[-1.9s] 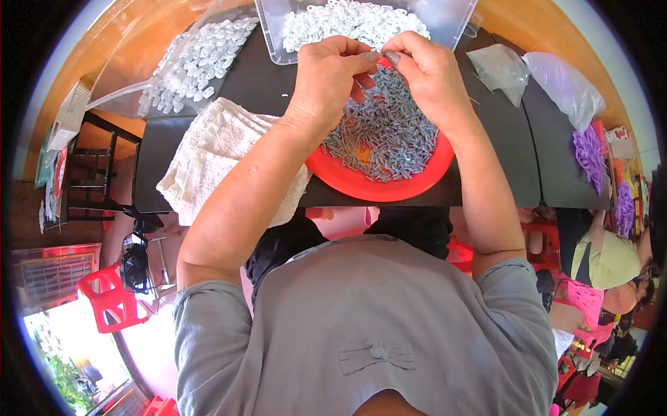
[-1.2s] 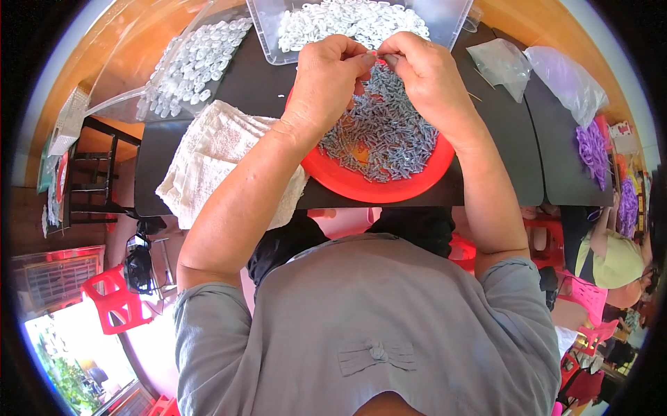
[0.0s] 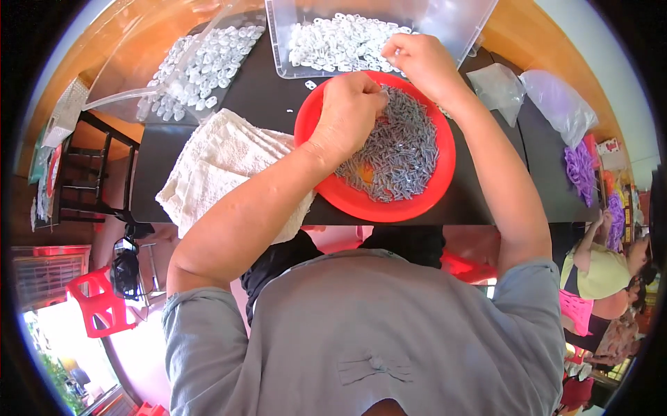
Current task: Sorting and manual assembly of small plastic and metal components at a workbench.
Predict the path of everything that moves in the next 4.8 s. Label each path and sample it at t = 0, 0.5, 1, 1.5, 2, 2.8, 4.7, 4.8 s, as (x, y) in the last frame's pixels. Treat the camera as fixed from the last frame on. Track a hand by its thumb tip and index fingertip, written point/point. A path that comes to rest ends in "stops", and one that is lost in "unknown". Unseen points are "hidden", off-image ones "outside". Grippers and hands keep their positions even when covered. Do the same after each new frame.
small white plastic piece with holes: hidden (385, 91) hidden hidden hidden (348, 87) (397, 72) (399, 77)
small white plastic cover piece: hidden hidden (383, 37) (386, 78) hidden hidden (402, 66) (403, 70)
left hand: (384, 96)/(377, 103) (386, 99)/(378, 106) (370, 71)/(371, 80) (362, 63)/(372, 65) (360, 55)/(378, 54) (356, 50)/(381, 55) (403, 77)/(398, 65) (410, 85)/(402, 67)
right hand: (389, 57)/(387, 52) (368, 50)/(368, 46) (382, 42)/(385, 45) (393, 78)/(391, 82) (358, 96)/(352, 85) (364, 91)/(361, 81) (416, 63)/(403, 69) (416, 66)/(404, 75)

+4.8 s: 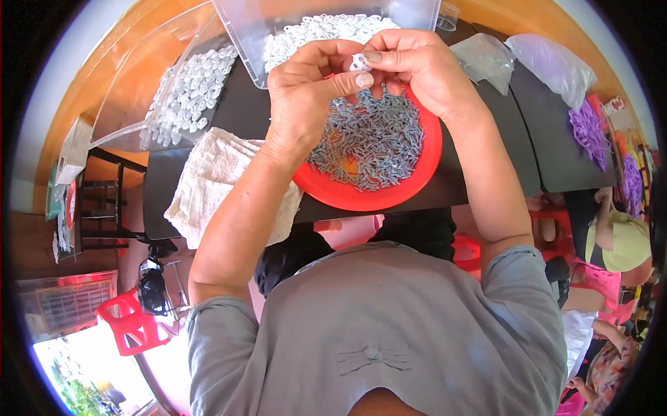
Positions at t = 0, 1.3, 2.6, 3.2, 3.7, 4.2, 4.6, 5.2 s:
left hand: (368, 71)/(358, 55) (310, 68)/(308, 55) (274, 72)/(282, 55) (302, 67)/(311, 69) (304, 65)/(315, 73) (282, 67)/(289, 67) (292, 63)/(299, 66) (305, 79)/(310, 79)
right hand: (371, 51)/(364, 62) (330, 82)/(330, 83) (287, 58)/(290, 54) (281, 64)/(286, 58) (289, 67)/(294, 61) (291, 66)/(298, 64) (307, 64)/(312, 66) (316, 77)/(312, 75)

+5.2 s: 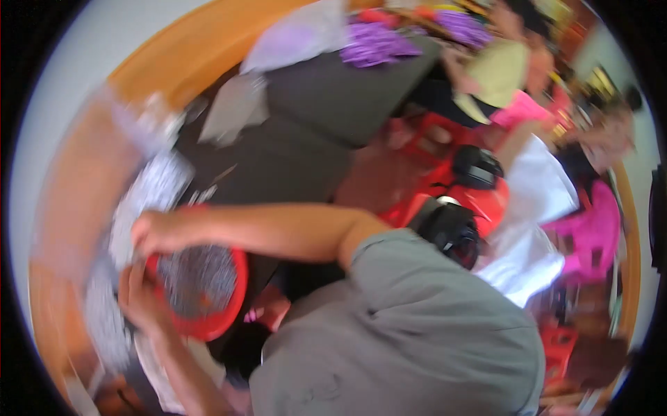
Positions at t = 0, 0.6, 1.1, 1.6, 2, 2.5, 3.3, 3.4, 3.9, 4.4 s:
left hand: (141, 267)/(144, 264) (140, 251)/(148, 250) (139, 253)/(146, 251) (140, 251)/(146, 250) (150, 252)/(141, 242) (152, 257)/(138, 247) (137, 255)/(143, 252) stops
right hand: (145, 259)/(144, 257) (139, 238)/(145, 240) (139, 236)/(145, 237) (140, 239)/(146, 242) (141, 238)/(154, 242) (137, 244)/(151, 251) (137, 241)/(142, 242) (138, 244)/(142, 243) (140, 238)/(140, 238) (143, 231)/(135, 230)

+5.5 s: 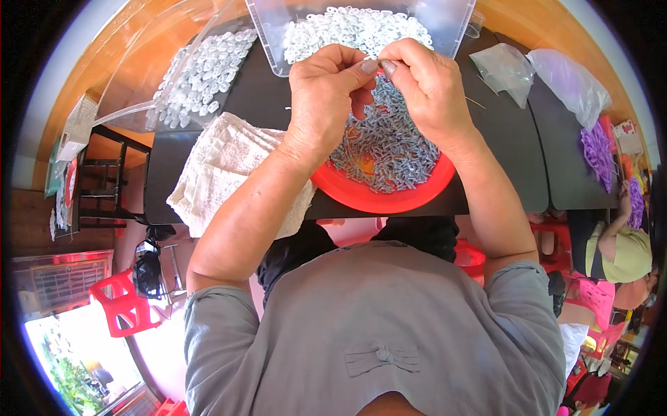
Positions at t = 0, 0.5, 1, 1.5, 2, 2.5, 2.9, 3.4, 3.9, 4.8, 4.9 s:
small white plastic piece with holes: (374, 59) (367, 60) (369, 54) (375, 56) hidden hidden hidden hidden hidden (387, 70) (386, 71)
left hand: (373, 62)/(373, 71) (363, 58)/(365, 66) (364, 55)/(366, 64) (369, 57)/(370, 65) (365, 56)/(369, 68) (362, 55)/(368, 66) (360, 53)/(364, 66) (365, 56)/(367, 63) (368, 56)/(371, 66) (397, 83)/(391, 58) (397, 82)/(388, 57)
right hand: (392, 63)/(388, 58) (387, 61)/(380, 56) (395, 49)/(384, 41) (393, 55)/(387, 48) (384, 61)/(376, 59) (382, 58)/(378, 53) (395, 48)/(385, 38) unknown

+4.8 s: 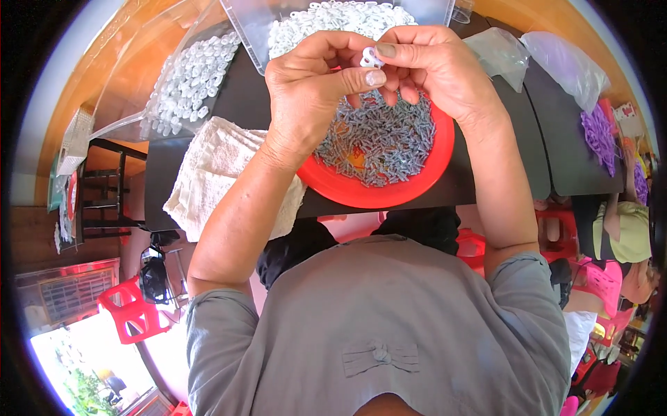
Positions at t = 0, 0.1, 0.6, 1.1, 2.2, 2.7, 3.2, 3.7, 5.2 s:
small white plastic piece with holes: (369, 61) (369, 62) (363, 66) (358, 66) (349, 47) (353, 48) (350, 48) (354, 49) (357, 68)
small white plastic cover piece: (371, 54) (371, 55) (364, 62) (360, 63) (382, 35) (366, 45) (367, 43) (360, 44) (358, 66)
left hand: (380, 74)/(373, 48) (380, 73)/(370, 48) (378, 74)/(363, 55) (376, 71)/(360, 56) (346, 50)/(353, 59) (351, 53)/(355, 60) (349, 53)/(353, 60) (355, 52)/(357, 61) (376, 75)/(361, 57)
right hand: (381, 48)/(375, 65) (379, 48)/(376, 66) (373, 51)/(376, 75) (372, 54)/(374, 76) (385, 34)/(380, 41) (372, 43)/(367, 48) (373, 42)/(369, 46) (370, 43)/(366, 52) (371, 50)/(374, 76)

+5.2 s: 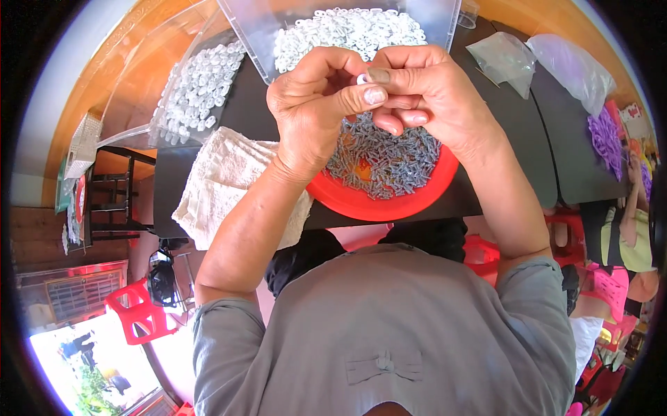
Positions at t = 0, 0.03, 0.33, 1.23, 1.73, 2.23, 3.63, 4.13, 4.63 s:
small white plastic piece with holes: (362, 80) (361, 78) (372, 68) hidden hidden hidden hidden hidden hidden
small white plastic cover piece: (363, 78) (362, 76) (373, 67) hidden hidden hidden hidden hidden hidden
left hand: (381, 86)/(366, 68) (381, 85)/(365, 67) (388, 79)/(369, 61) (282, 22)/(279, 23) (334, 46)/(328, 45) (339, 48)/(339, 46) (360, 79)/(348, 82) (349, 78)/(340, 79) (339, 67)/(333, 72)
right hand: (375, 61)/(378, 88) (376, 61)/(378, 88) (381, 50)/(378, 73) (364, 51)/(364, 57) (347, 25)/(350, 29) (362, 5)/(364, 5) (367, 36)/(365, 36) (349, 25)/(347, 22) (362, 23)/(362, 18)

